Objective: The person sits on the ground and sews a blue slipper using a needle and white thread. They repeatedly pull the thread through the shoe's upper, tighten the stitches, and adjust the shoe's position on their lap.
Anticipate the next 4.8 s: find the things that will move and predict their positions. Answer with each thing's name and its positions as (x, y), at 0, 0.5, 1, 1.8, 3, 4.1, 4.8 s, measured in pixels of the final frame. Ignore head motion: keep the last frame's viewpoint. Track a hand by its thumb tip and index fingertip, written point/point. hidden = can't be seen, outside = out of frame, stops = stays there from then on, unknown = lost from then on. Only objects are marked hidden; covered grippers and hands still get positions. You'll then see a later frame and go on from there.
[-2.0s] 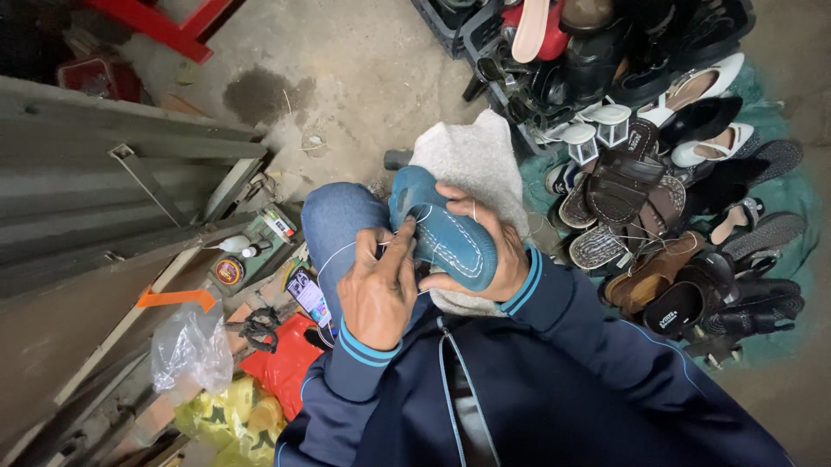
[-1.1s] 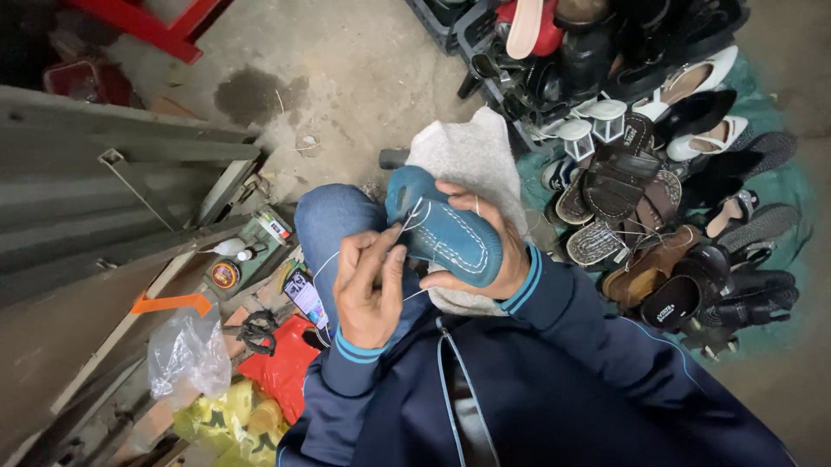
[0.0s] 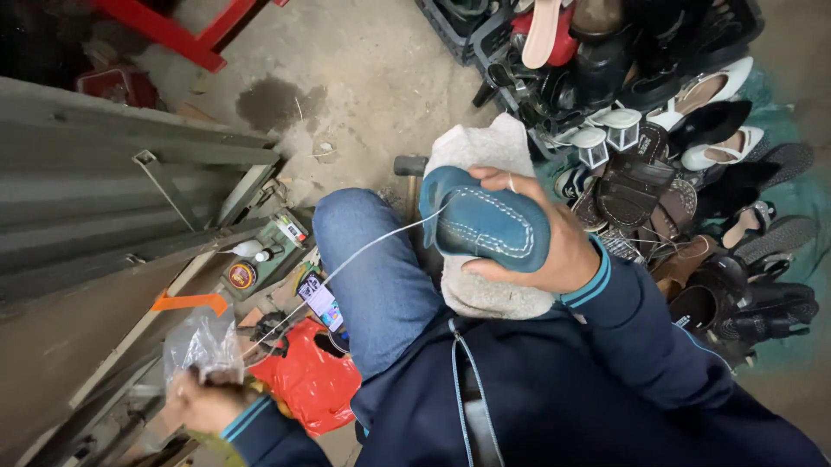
blue slipper with white stitching: (484, 222) (470, 242) (427, 247) (425, 269) (470, 238) (474, 242) (480, 236)
needle with white thread: (325, 280) (401, 237) (339, 269) (346, 249) (337, 272) (397, 244) (402, 244)
left hand: (193, 371)/(191, 380) (414, 259)/(409, 239) (344, 276)/(355, 288) (353, 241)/(354, 256) (313, 307)/(309, 299) (436, 267)/(443, 238) (445, 256)/(449, 231)
right hand: (468, 274)/(488, 185) (457, 295)/(469, 216) (472, 269)/(475, 219) (444, 322)/(418, 236) (442, 275)/(474, 193) (445, 273)/(475, 203) (449, 269)/(481, 199)

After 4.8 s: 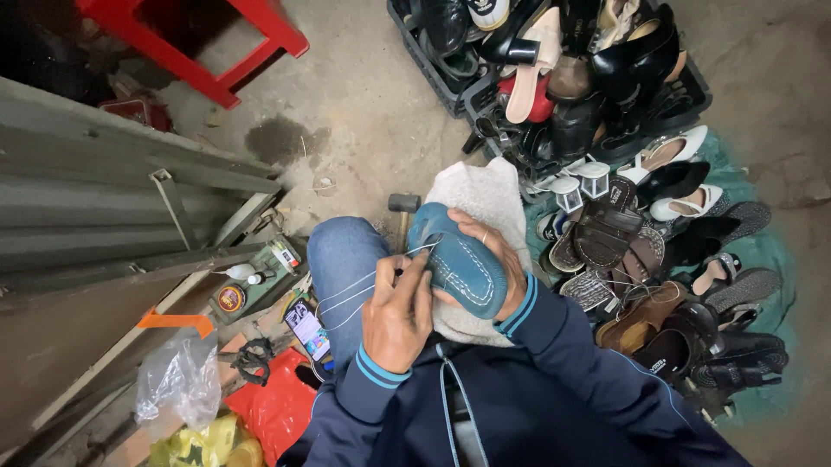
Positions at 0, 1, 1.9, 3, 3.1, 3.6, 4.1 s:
needle with white thread: (387, 265) (369, 278) (373, 275) (360, 282) (360, 281) (358, 282) (412, 254)
left hand: (426, 277)/(430, 254) (364, 318)/(366, 303) (407, 301)/(410, 272) (424, 272)/(433, 255) (418, 270)/(433, 257) (415, 268)/(429, 259) (415, 271)/(418, 249)

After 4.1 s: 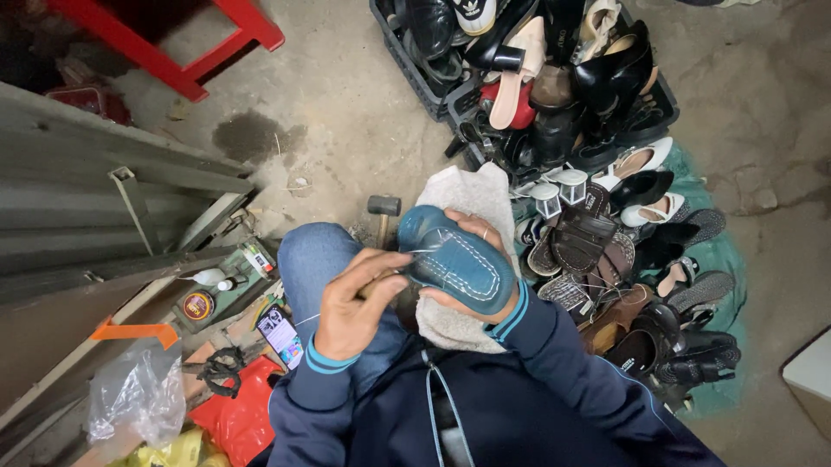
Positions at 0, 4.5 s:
needle with white thread: (403, 259) (314, 268)
left hand: (406, 277)/(409, 255) (248, 349)/(250, 327)
right hand: (418, 291)/(459, 225) (414, 289)/(441, 213)

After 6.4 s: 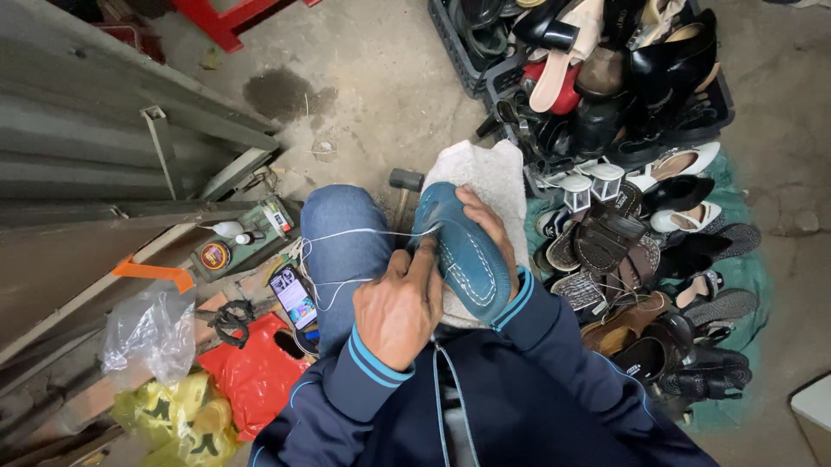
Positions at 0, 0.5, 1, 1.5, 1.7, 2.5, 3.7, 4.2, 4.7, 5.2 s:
blue slipper with white stitching: (462, 252) (465, 249) (474, 247) (466, 249) (465, 249) (471, 244) (463, 247) (420, 260) (420, 280) (407, 246)
needle with white thread: (370, 235) (371, 235) (379, 235) (374, 231) (373, 232) (377, 234) (371, 246) (331, 249) (358, 252) (371, 271)
left hand: (433, 266)/(435, 242) (435, 264)/(438, 241) (435, 270)/(443, 248) (429, 265)/(438, 243) (433, 264)/(439, 236) (425, 254)/(431, 232) (354, 273)/(338, 241) (318, 258)/(326, 254) (349, 266)/(351, 243) (362, 276)/(375, 249)
right hand: (424, 268)/(464, 211) (423, 263)/(465, 208) (425, 260)/(472, 204) (429, 252)/(469, 209) (429, 252)/(468, 209) (419, 257)/(472, 202) (419, 270)/(460, 205) (397, 291)/(414, 223) (410, 264)/(407, 246) (378, 291)/(380, 283)

